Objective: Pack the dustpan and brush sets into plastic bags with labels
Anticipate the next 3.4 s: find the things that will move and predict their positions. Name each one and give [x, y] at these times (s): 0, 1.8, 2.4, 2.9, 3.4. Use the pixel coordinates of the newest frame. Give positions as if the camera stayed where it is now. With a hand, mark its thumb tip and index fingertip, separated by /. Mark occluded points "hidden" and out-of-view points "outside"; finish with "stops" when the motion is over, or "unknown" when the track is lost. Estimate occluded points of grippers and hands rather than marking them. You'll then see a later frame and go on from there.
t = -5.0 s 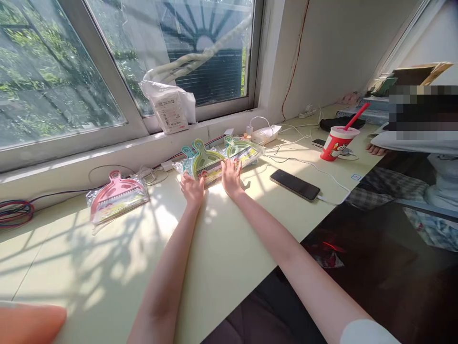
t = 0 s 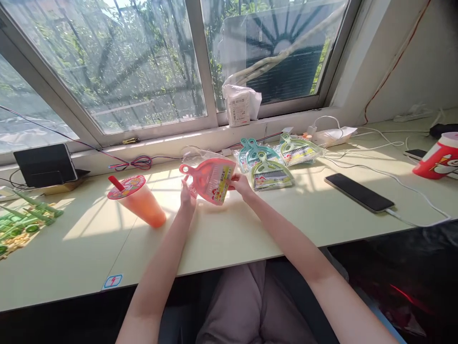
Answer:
pink dustpan: [212, 180] [206, 178] [223, 190] [230, 195] [209, 183]
pink hand brush: [212, 180] [207, 179] [222, 185] [229, 188] [257, 161]
colorful paper label: [222, 183] [232, 183] hidden hidden [233, 196]
clear plastic bag: [210, 175] [172, 196] stops
left hand: [181, 178]/[188, 174] [190, 174]/[194, 175] [211, 180]/[212, 177] [215, 178]/[222, 182] [193, 178]/[202, 182]
right hand: [222, 181]/[230, 180] [230, 181]/[229, 179] [217, 182]/[220, 178] [226, 182]/[228, 182] [248, 152]/[251, 157]

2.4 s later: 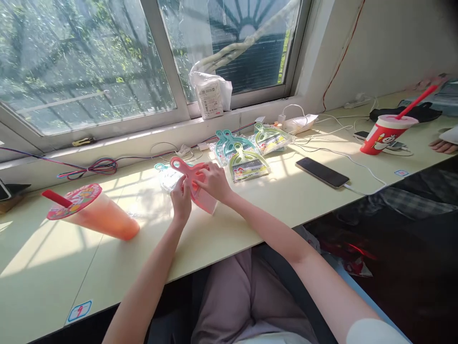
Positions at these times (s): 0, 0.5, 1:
pink dustpan: [200, 187] [208, 192] [184, 182]
pink hand brush: [199, 183] [206, 185] [230, 154]
left hand: [186, 179]/[188, 175] [190, 176]/[199, 179] [166, 179]/[177, 182]
right hand: [193, 180]/[196, 175] [203, 179]/[205, 178] [220, 145]/[224, 150]

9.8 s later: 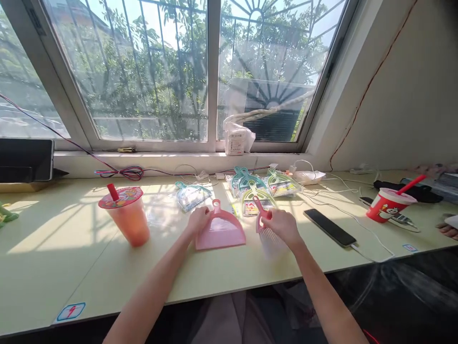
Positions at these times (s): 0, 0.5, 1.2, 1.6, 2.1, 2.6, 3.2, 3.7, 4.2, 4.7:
pink dustpan: [220, 231] [214, 229] [217, 236] [217, 236] [215, 231] [195, 196] [203, 201] stops
pink hand brush: [268, 229] [214, 226] [214, 230] [214, 230] [214, 226] [195, 196] [202, 201] stops
left hand: [210, 211]/[208, 218] [210, 204]/[211, 213] [215, 211]/[213, 214] [215, 213]/[210, 217] [215, 215]/[214, 214] [193, 199]/[189, 194] [199, 201]/[194, 199] stops
right hand: [263, 219]/[266, 222] [213, 210]/[218, 211] [214, 211]/[213, 210] [214, 212]/[214, 210] [217, 207]/[216, 207] [224, 214]/[224, 209] [219, 220]/[217, 218] [219, 228]/[211, 217] [224, 226]/[216, 212] [219, 227]/[213, 220]

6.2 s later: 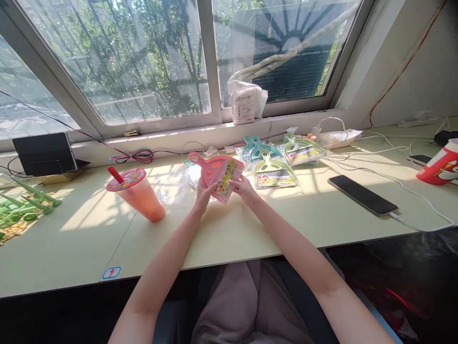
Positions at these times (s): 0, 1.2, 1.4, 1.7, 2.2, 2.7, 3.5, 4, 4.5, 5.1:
clear plastic bag: [172, 194] [185, 187] [186, 184] [187, 178] [191, 173] [193, 168] [204, 156] [209, 162] [217, 164] [223, 166]
left hand: [219, 182]/[211, 173] [204, 187]/[198, 179] [195, 183]/[192, 176] [186, 181]/[185, 178] [190, 179]/[189, 174] [189, 176]/[188, 171] [193, 170]/[167, 161] [199, 171]/[206, 169] [204, 171]/[210, 168] [224, 181]/[219, 172]

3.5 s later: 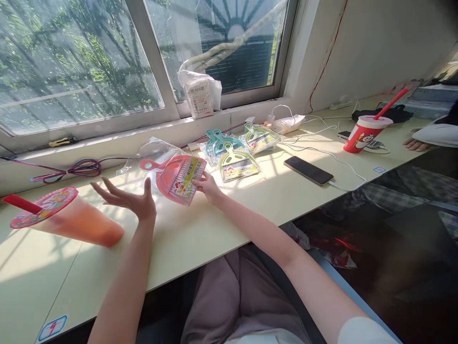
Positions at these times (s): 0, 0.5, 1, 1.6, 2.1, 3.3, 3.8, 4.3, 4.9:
pink dustpan: [178, 178] [175, 179] [181, 174] [184, 172] [186, 173] [186, 172] [185, 170] [168, 172] [176, 180]
pink hand brush: [177, 178] [173, 179] [179, 174] [183, 172] [185, 173] [185, 172] [185, 170] [167, 172] [175, 180]
colorful paper label: [187, 178] [183, 179] [188, 176] [192, 177] [193, 178] [193, 175] [191, 174] [172, 176] [180, 183]
clear plastic bag: [157, 161] [166, 166] [176, 167] [183, 168] [186, 170] [187, 170] [188, 170] [169, 175] [177, 182]
left hand: [148, 179]/[110, 174] [157, 178]/[166, 174] [162, 177]/[170, 172] [186, 184]/[181, 175] [194, 189]/[183, 173] [190, 185]/[182, 173] [186, 182]/[181, 177] [158, 184]/[160, 178] [174, 189]/[175, 186]
right hand: [187, 180]/[194, 174] [185, 182]/[191, 174] [191, 179]/[196, 172] [195, 180]/[199, 173] [196, 179]/[201, 173] [193, 177]/[202, 169] [192, 172]/[200, 168] [202, 178]/[191, 177] [195, 172]/[197, 175]

